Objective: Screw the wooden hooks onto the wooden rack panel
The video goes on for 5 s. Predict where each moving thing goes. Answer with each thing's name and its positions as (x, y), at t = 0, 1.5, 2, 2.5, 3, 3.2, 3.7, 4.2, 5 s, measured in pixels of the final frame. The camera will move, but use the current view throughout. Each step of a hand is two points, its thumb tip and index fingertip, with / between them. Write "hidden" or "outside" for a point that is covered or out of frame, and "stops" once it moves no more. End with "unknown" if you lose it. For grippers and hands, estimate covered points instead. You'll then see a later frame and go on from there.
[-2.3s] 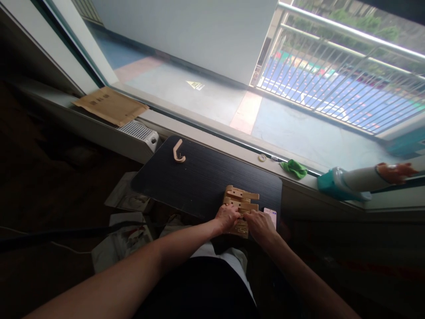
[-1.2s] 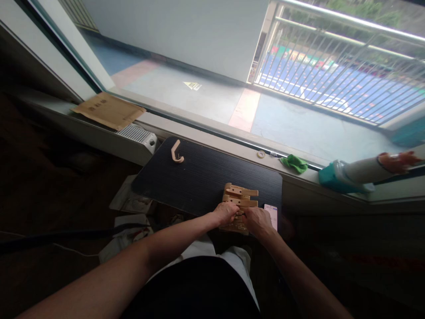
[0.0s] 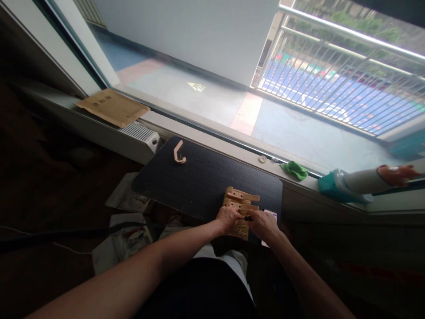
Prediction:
small black screwdriver: (247, 219) hidden hidden hidden hidden hidden (238, 220) (241, 222) (239, 215)
right hand: (249, 220)/(247, 219) (245, 217)/(249, 222) (244, 217)/(247, 222) (245, 217)/(243, 223) (247, 217)/(249, 225) (245, 220)/(247, 224) (242, 223)/(241, 221) (245, 226)/(242, 222) (240, 224)/(242, 217)

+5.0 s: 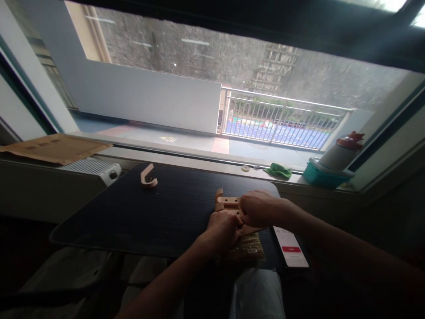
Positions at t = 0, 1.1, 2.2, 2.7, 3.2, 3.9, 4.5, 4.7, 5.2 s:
right hand: (246, 224)/(245, 217) (243, 214)/(244, 215) stops

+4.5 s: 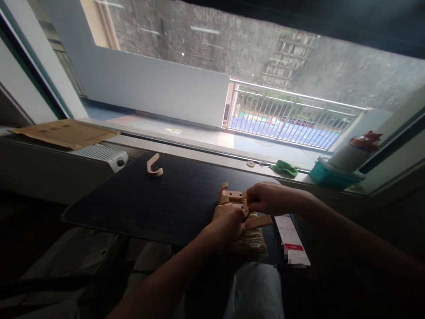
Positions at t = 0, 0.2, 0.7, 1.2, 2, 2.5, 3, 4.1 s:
left hand: (245, 222)/(242, 224) (244, 222)/(242, 224) (244, 222)/(242, 225) (238, 220)/(244, 215) (223, 226)/(229, 208) (223, 224)/(228, 207) (223, 228)/(227, 209) (243, 222)/(248, 218)
right hand: (253, 208)/(249, 209) (252, 205)/(252, 204) (253, 205)/(258, 207) (250, 206)/(252, 207) (255, 205)/(259, 208) (251, 202)/(255, 206) (250, 203)/(254, 205) (248, 203)/(250, 204)

